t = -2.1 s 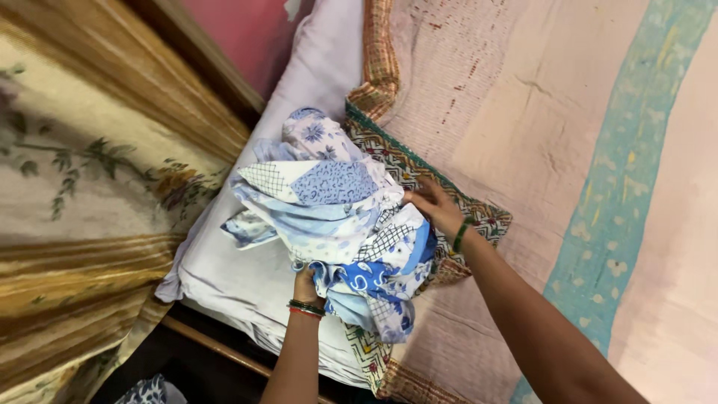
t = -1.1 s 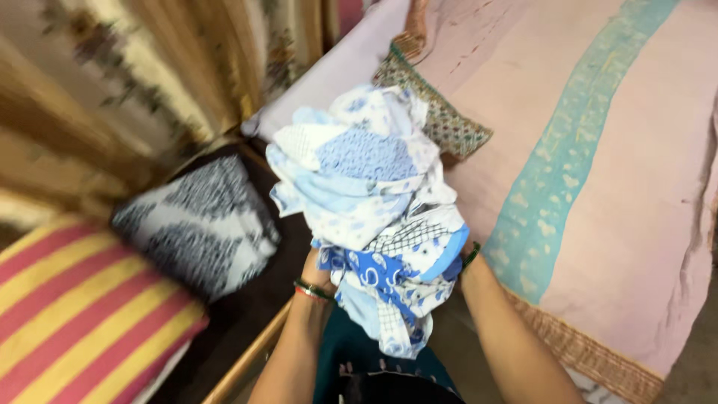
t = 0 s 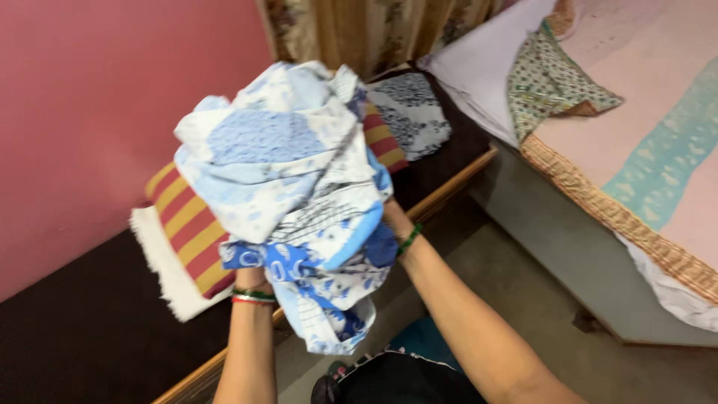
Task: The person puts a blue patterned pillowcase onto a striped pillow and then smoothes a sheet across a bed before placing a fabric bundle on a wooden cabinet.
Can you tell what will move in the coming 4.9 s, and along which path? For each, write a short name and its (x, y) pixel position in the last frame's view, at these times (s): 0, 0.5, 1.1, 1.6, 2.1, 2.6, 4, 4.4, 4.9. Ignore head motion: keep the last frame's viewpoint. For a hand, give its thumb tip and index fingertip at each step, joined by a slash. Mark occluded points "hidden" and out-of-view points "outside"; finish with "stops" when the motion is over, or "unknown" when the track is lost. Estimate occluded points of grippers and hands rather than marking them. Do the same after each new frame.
blue and white patchwork-print sheet: (292, 196) (129, 245) (61, 251) (93, 236) (89, 255) (89, 255) hidden hidden hidden
pink quilt with turquoise stripe: (662, 112) (662, 112) (662, 112) (662, 112) (662, 112) (662, 112) (662, 112) (643, 33) (601, 5)
left hand: (249, 233)/(266, 225) (76, 283)/(104, 269) outside/(8, 280) (59, 225)/(7, 224) (156, 169)/(102, 143) (358, 138)/(326, 98) (524, 128)/(517, 100) (512, 140)/(503, 124) (436, 108)/(431, 105)
right hand: (363, 203)/(349, 192) (168, 225)/(167, 220) (55, 256)/(80, 248) (104, 227)/(140, 200) (163, 171)/(194, 142) (364, 144)/(393, 119) (527, 131)/(542, 135) (523, 145)/(535, 148) (466, 100)/(463, 103)

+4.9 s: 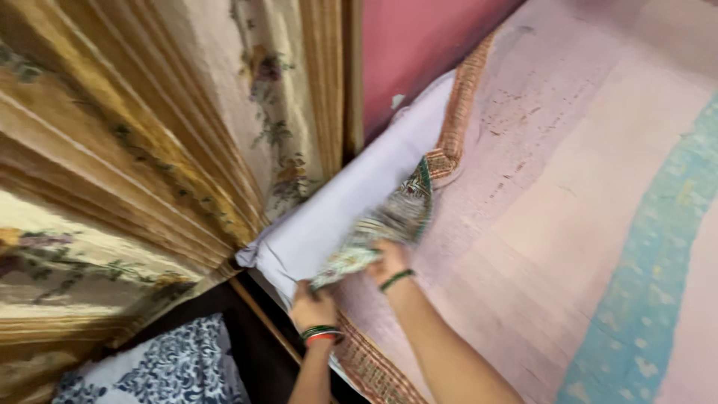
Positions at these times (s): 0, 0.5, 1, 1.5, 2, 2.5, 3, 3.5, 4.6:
pink quilt with turquoise stripe: (583, 191) (530, 189) (550, 172) (588, 139) (550, 112) (556, 111) (552, 111) (553, 116) (456, 192)
left hand: (320, 289)/(312, 282) (289, 286)/(243, 279) (373, 221)/(360, 191) (431, 144)/(424, 120) (423, 140)/(416, 115) (422, 138)/(419, 117) (424, 138)/(418, 114) (420, 128)/(398, 118) (380, 229)/(365, 195)
right hand: (376, 241)/(373, 243) (252, 264)/(257, 249) (404, 233)/(412, 197) (421, 217)/(430, 183) (441, 86)/(458, 76) (444, 77)/(452, 74) (429, 86)/(432, 93) (425, 108)/(422, 104) (370, 201)/(371, 183)

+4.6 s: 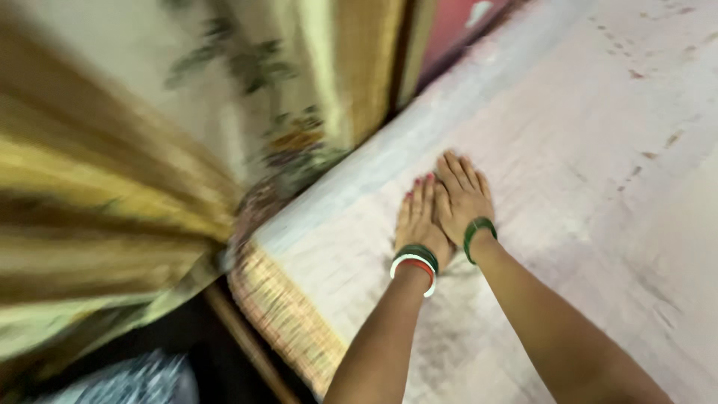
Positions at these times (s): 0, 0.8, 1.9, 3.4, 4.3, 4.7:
pink quilt with turquoise stripe: (583, 191) (531, 206) (611, 319) (697, 399) outside outside
left hand: (452, 230)/(435, 179) (205, 267)/(201, 271) outside outside outside outside
right hand: (441, 188)/(442, 160) (258, 382)/(285, 338) outside outside outside outside

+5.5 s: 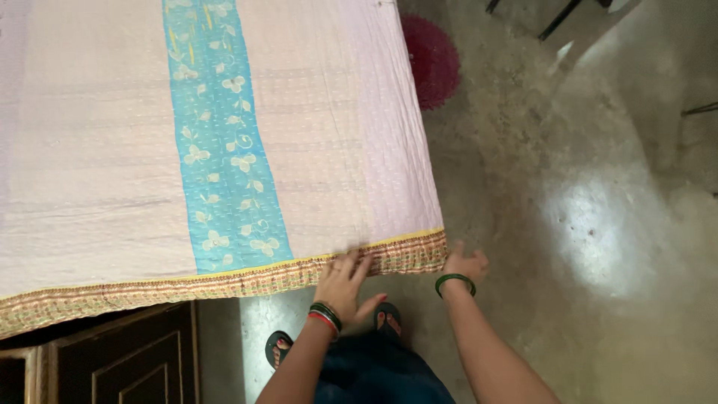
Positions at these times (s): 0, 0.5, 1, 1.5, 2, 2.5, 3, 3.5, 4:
pink quilt with turquoise stripe: (196, 118) (174, 95) stops
left hand: (380, 296)/(367, 254) (341, 257)/(301, 220) (201, 296)/(125, 274) outside outside outside outside outside outside
right hand: (460, 239)/(472, 249) (362, 263)/(378, 219) (218, 287)/(236, 231) outside outside outside outside outside outside

